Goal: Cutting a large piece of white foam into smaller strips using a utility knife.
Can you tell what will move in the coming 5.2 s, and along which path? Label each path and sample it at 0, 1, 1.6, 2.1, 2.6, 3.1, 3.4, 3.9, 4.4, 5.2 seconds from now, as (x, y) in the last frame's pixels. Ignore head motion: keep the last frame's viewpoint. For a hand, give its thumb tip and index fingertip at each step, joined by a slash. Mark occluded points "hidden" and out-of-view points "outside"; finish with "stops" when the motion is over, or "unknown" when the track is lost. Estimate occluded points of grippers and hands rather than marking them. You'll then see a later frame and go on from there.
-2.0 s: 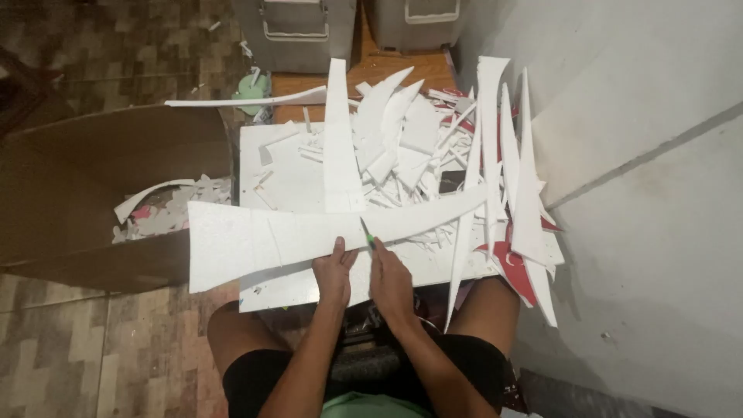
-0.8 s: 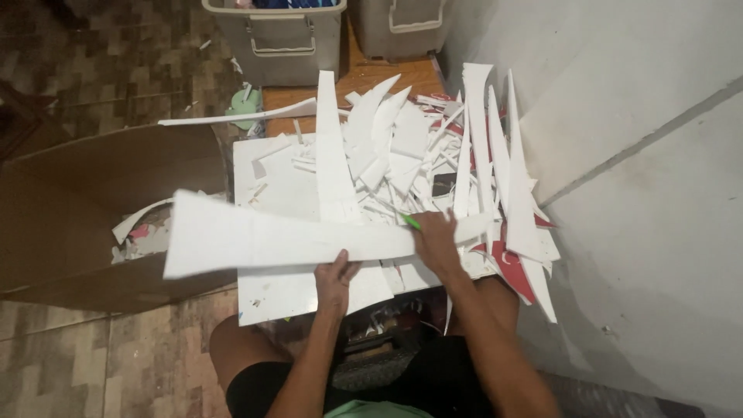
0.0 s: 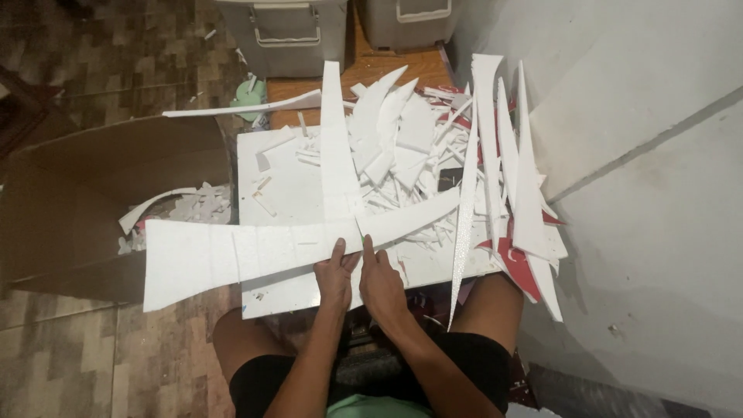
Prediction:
green utility knife: (362, 236) (357, 237) (357, 240) (360, 250) (383, 281) (368, 227) (361, 226) (357, 225) (361, 236) (369, 262)
left hand: (342, 243)/(348, 251) (340, 242)/(349, 251) (343, 243)/(350, 253) (342, 241)/(348, 251) (338, 236)/(339, 257) (342, 236)/(341, 236) (342, 239)/(345, 241) (341, 236)/(349, 245) (340, 238)/(344, 241) (341, 240)/(346, 247)
right hand: (367, 267)/(368, 237) (363, 266)/(363, 237) (362, 269)/(362, 239) (369, 282)/(365, 253) (387, 315)/(388, 281) (374, 243)/(374, 227) (368, 241)/(368, 227) (364, 245)/(364, 229) (367, 254)/(367, 238) (376, 281)/(374, 259)

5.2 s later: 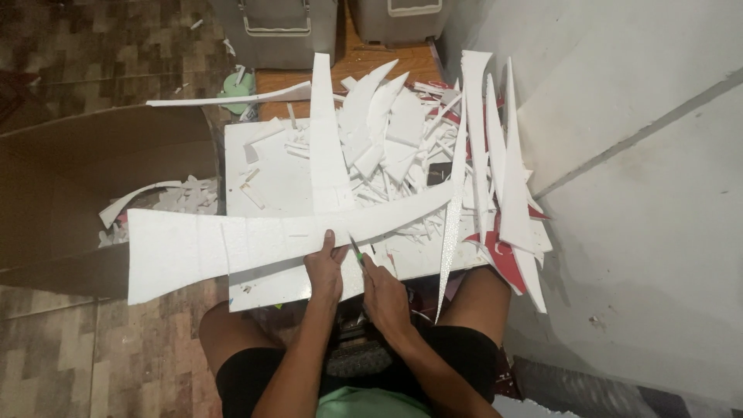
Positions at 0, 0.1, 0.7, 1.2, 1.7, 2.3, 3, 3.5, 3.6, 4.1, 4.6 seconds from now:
long curved white foam piece with a wide flared end: (282, 238) (281, 238) (283, 240) (288, 242) (284, 240) (281, 242) (281, 241) (282, 241) (281, 241) (284, 239) (259, 244)
green utility knife: (359, 255) (359, 258) (367, 236) (368, 215) (358, 225) (344, 232) (347, 245) (384, 248) (368, 241) (426, 225) (365, 240)
right hand: (366, 274)/(364, 253) (366, 277)/(364, 258) (347, 246)/(354, 250) (351, 222)/(355, 232) (362, 235)/(364, 227) (347, 255)/(350, 233) (352, 274)/(354, 247) (366, 254)/(370, 258) (345, 253)/(360, 257) (403, 222)/(405, 230) (368, 252)/(371, 237)

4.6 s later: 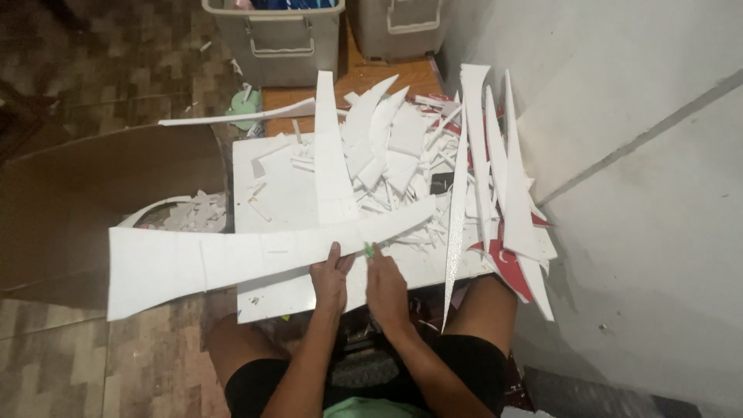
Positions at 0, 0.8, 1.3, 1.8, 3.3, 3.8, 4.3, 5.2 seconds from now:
green utility knife: (368, 248) (349, 244) (354, 260) (385, 272) (353, 236) (357, 245) (360, 260) (354, 241)
left hand: (338, 240)/(344, 249) (338, 243)/(343, 254) (336, 240)/(344, 252) (333, 241)/(331, 260) (335, 240)/(336, 238) (337, 242)/(340, 244) (336, 240)/(339, 243) (335, 242)/(342, 253)
right hand: (372, 260)/(374, 245) (351, 265)/(354, 244) (360, 284)/(363, 263) (390, 285)/(384, 273) (361, 250)/(359, 235) (365, 263)/(363, 246) (366, 276)/(364, 256) (359, 261)/(359, 243)

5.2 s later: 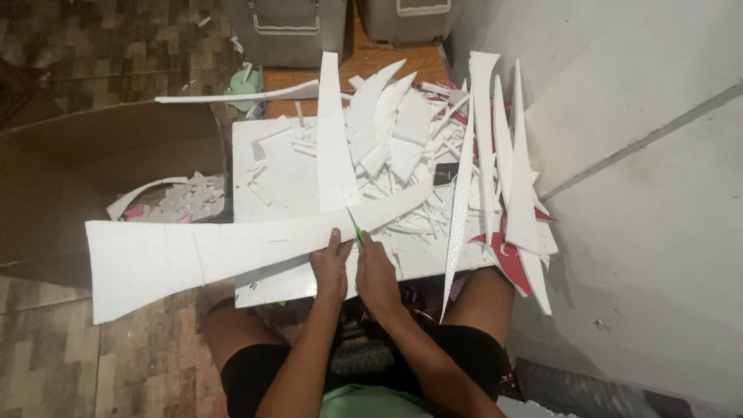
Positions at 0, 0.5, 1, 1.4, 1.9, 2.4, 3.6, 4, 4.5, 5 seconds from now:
long curved white foam piece with a wide flared end: (260, 244) (260, 244) (261, 244) (261, 244) (260, 245) (259, 246) (263, 243) (262, 246) (250, 246) (241, 238)
green utility knife: (358, 231) (349, 229) (350, 225) (351, 225) (351, 224) (352, 243) (373, 238) (409, 225) (382, 224) (358, 220)
left hand: (338, 231)/(344, 242) (340, 229)/(347, 242) (339, 232)/(349, 245) (339, 230)/(350, 243) (337, 234)/(349, 246) (337, 233)/(346, 244) (338, 229)/(340, 242) (339, 226)/(347, 239) (340, 226)/(340, 223) (343, 234)/(344, 232)
right hand: (362, 251)/(363, 233) (355, 253)/(356, 230) (354, 254)/(355, 227) (355, 252)/(355, 227) (351, 257)/(354, 226) (351, 280)/(356, 243) (355, 241)/(368, 233) (390, 226)/(410, 226) (362, 234)/(381, 228) (351, 229)/(360, 220)

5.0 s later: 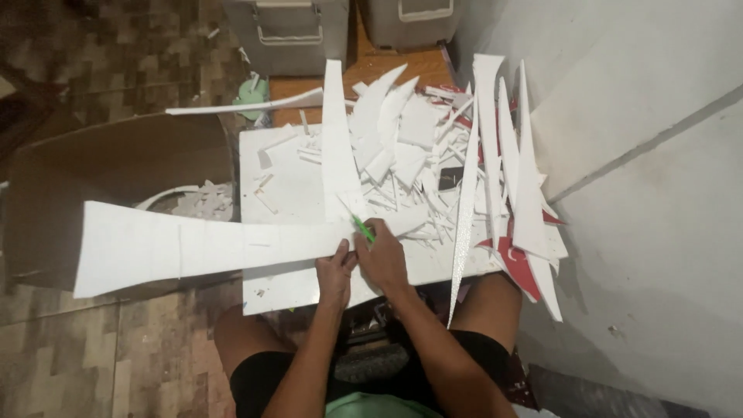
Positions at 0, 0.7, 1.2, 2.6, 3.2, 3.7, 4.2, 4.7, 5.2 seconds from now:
green utility knife: (361, 226) (365, 239) (359, 239) (388, 272) (365, 229) (361, 231) (364, 241) (367, 254) (377, 270)
left hand: (347, 240)/(348, 239) (347, 242)/(346, 241) (347, 243)/(348, 243) (343, 236)/(333, 262) (347, 237)/(346, 237) (346, 236)/(351, 244) (346, 239)/(349, 243) (345, 242)/(346, 242) (343, 236)/(338, 260)
right hand: (354, 236)/(363, 226) (368, 259)/(372, 237) (361, 259)/(365, 239) (394, 292)/(390, 272) (372, 243)/(371, 228) (365, 248)/(367, 233) (370, 258)/(369, 241) (372, 271)/(372, 250) (383, 284)/(382, 266)

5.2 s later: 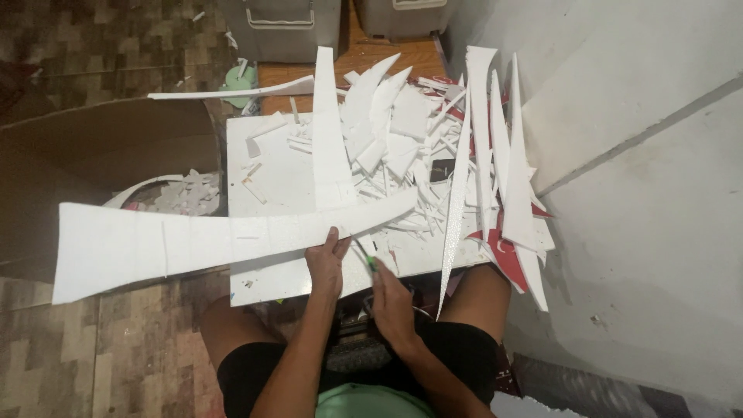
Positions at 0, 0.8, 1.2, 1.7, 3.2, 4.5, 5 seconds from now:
long curved white foam piece with a wide flared end: (234, 239) (233, 241) (231, 242) (232, 243) (211, 226) (214, 236) (213, 236)
green utility knife: (369, 261) (351, 229) (348, 229) (347, 225) (372, 236) (354, 232) (350, 232)
left hand: (335, 227)/(329, 252) (341, 229)/(344, 244) (339, 230)/(343, 245) (338, 229)/(347, 244) (341, 231)/(341, 243) (343, 230)/(344, 245) (341, 231)/(338, 252)
right hand: (375, 275)/(374, 257) (355, 256)/(355, 229) (351, 254)/(352, 226) (349, 252)/(351, 226) (362, 240)/(361, 236) (353, 254)/(358, 232) (349, 257)/(355, 233)

